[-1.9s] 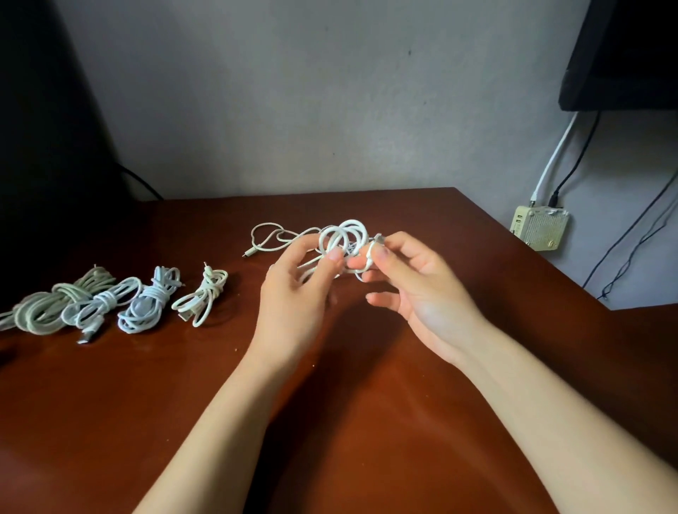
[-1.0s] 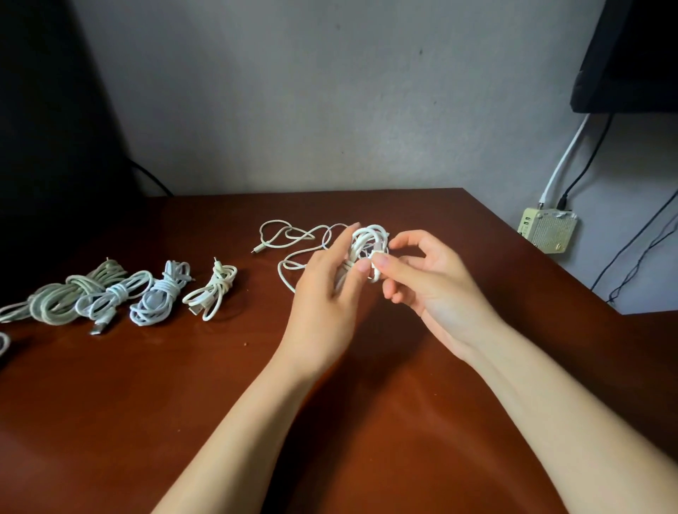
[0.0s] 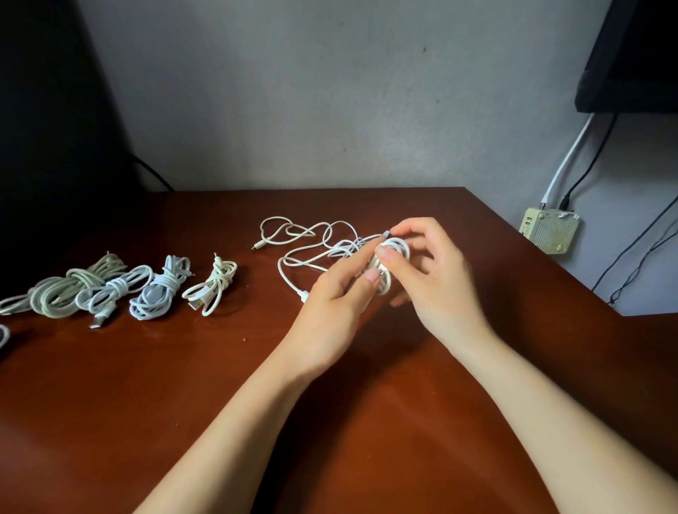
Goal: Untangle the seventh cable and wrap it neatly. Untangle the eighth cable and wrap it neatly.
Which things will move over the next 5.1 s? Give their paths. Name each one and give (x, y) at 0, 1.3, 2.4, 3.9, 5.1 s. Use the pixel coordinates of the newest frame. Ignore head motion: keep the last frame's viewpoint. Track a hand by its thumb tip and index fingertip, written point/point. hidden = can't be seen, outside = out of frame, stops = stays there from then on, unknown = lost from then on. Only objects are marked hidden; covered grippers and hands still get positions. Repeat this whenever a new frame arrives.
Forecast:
coiled white charging cable: (386, 263) (382, 271) (370, 258) (373, 281) (130, 307)
left hand: (377, 273)/(403, 248) (382, 286)/(379, 245) (386, 268)/(394, 240) (374, 253)/(406, 281) (137, 346)/(111, 324)
right hand: (376, 248)/(387, 235) (383, 271)/(382, 261) (385, 241)/(372, 229) (391, 241)/(381, 258) (122, 308)/(138, 279)

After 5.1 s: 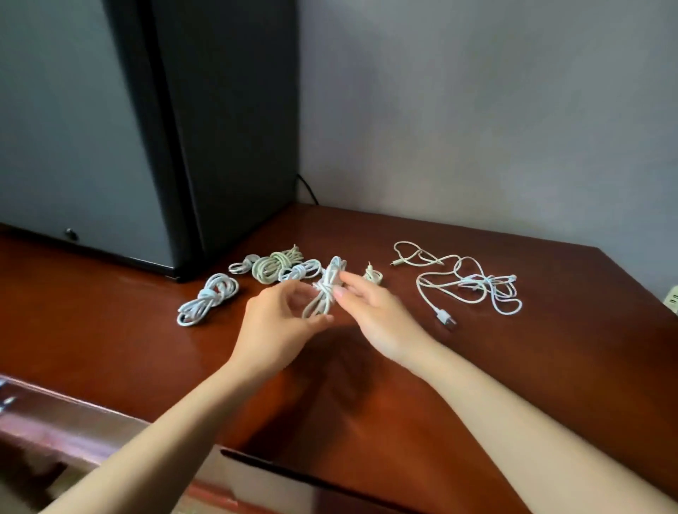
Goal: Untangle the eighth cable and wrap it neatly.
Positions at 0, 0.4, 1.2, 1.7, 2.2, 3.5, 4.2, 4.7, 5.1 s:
coiled white charging cable: (325, 287) (244, 306) stops
white USB cable: (436, 276) (436, 276) (431, 273) (429, 271) (442, 291) (459, 314) (471, 302) (474, 303) (466, 313)
thin tangled white cable: (490, 286) (490, 286) (490, 286) (490, 286) (502, 284) (556, 281) (610, 275) stops
left hand: (335, 316)/(321, 296) (249, 321)/(240, 309) (428, 296)/(426, 267) (426, 268)/(424, 250) (448, 243)/(466, 244) (445, 264)/(469, 265) (469, 260)/(489, 261) (443, 243)/(441, 250) (461, 253)/(466, 251)
right hand: (331, 287)/(331, 269) (245, 311)/(251, 293) (447, 301)/(444, 298) (443, 319)/(442, 308) (473, 298)/(479, 261) (533, 281)/(540, 294) (517, 290)/(508, 288) (548, 309)/(540, 309) (485, 288)/(472, 297)

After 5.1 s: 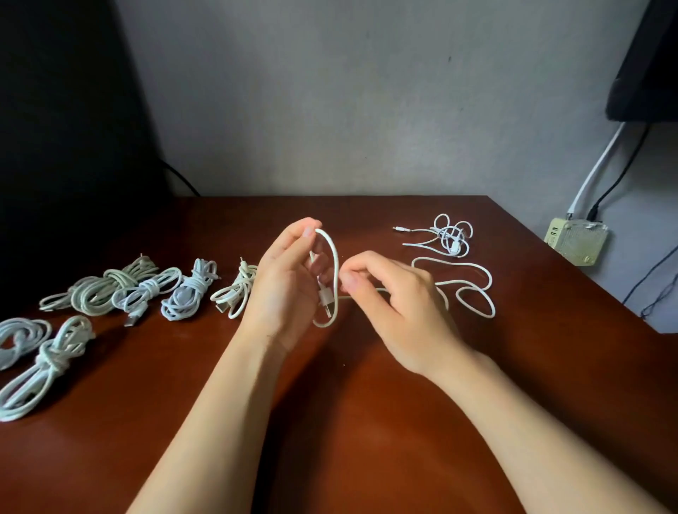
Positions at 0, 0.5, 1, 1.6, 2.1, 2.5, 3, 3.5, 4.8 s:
white USB cable: (355, 295) (370, 281) (368, 268) (318, 293) (356, 273) (376, 275) (352, 258) (374, 298) (344, 256)
left hand: (320, 231)/(323, 228) (361, 262)/(378, 242) (362, 274)/(383, 233) (298, 257)/(296, 211) (351, 268)/(371, 255) (376, 282)/(396, 306) (334, 236)/(369, 273) (387, 301)/(396, 325) (331, 223)/(370, 234)
right hand: (345, 271)/(339, 282) (375, 252)/(365, 258) (400, 231)/(391, 247) (345, 304)/(348, 307) (363, 271)/(389, 281) (378, 262)/(399, 280) (391, 251)/(386, 249) (382, 246)/(383, 276) (355, 276)/(365, 319)

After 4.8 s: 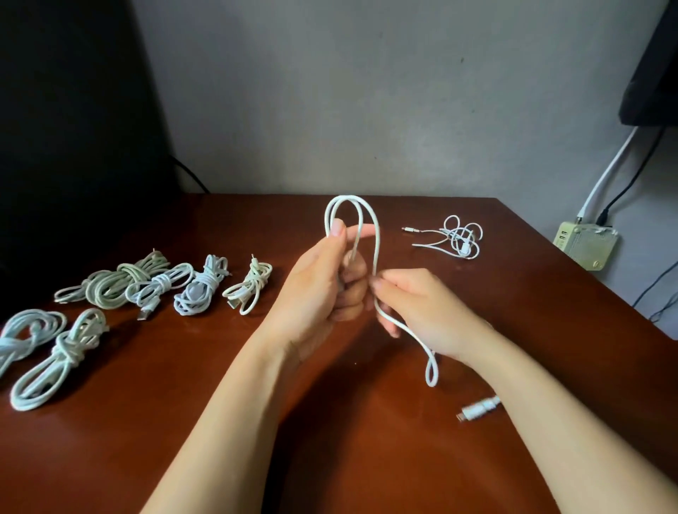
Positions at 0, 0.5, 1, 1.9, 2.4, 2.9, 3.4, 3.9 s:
white USB cable: (358, 254) (347, 259) (322, 263) (323, 253) (395, 275) (366, 258) (327, 249) (336, 250)
left hand: (348, 222)/(384, 233) (359, 249)/(368, 263) (328, 249)/(338, 261) (328, 247)/(346, 255) (400, 250)/(421, 287) (367, 249)/(398, 263) (321, 230)/(353, 230) (357, 245)/(369, 248)
right hand: (368, 275)/(378, 318) (352, 316)/(348, 347) (369, 294)/(372, 312) (369, 283)/(362, 298) (389, 259)/(409, 270) (404, 245)/(410, 236) (398, 259)/(384, 235) (383, 276)/(369, 261)

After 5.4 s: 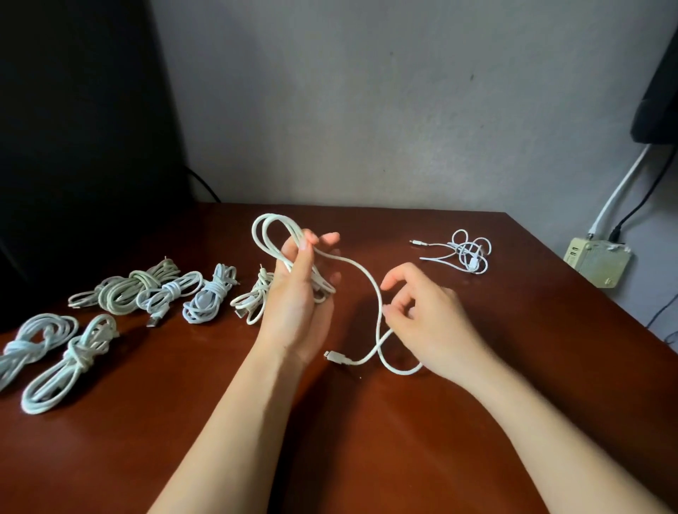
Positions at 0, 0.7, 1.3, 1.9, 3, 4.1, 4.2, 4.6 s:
white USB cable: (299, 260) (304, 259) (380, 297) (387, 300) (366, 283) (346, 266) (332, 267) (331, 271)
left hand: (314, 233)/(321, 237) (317, 252)/(331, 260) (376, 255)/(426, 311) (408, 301)/(409, 319) (368, 281)/(377, 298) (319, 249)/(346, 280) (309, 250)/(331, 277) (307, 247)/(300, 290)
right hand: (385, 304)/(382, 295) (354, 347)/(360, 358) (376, 292)/(381, 302) (405, 258)/(413, 299) (398, 266)/(393, 297) (397, 290)/(390, 306) (380, 301)/(377, 319) (356, 317)/(345, 300)

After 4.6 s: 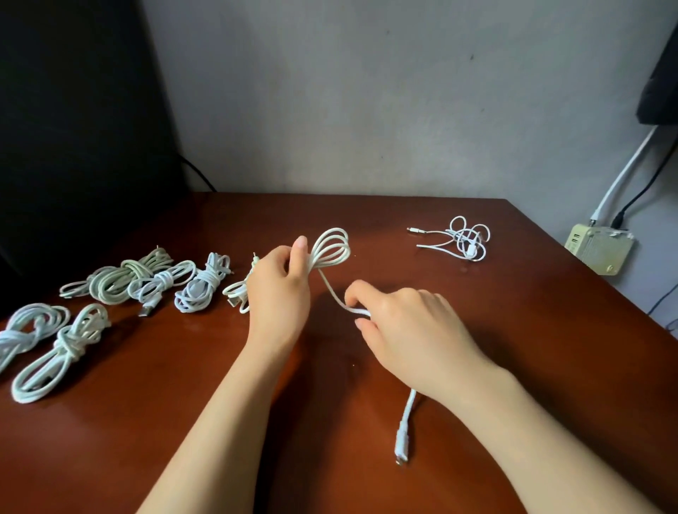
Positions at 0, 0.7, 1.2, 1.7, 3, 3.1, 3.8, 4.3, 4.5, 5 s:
white USB cable: (323, 258) (339, 280) (414, 328) (385, 261) (332, 256) (324, 254) (327, 260) (381, 309) (398, 311) (405, 301)
left hand: (299, 233)/(291, 277) (340, 251)/(326, 291) (412, 295)/(382, 330) (387, 256)/(380, 287) (319, 238)/(345, 271) (303, 239)/(333, 266) (311, 257)/(325, 273) (369, 289)/(371, 291) (387, 283)/(382, 312) (404, 277)/(390, 303)
right hand: (348, 304)/(337, 287) (357, 281)/(356, 293) (417, 221)/(408, 239) (411, 237)/(389, 239) (363, 304)/(365, 300) (356, 298)/(361, 307) (341, 310)/(350, 338) (389, 248)/(381, 254) (427, 230)/(418, 231) (416, 254)/(411, 261)

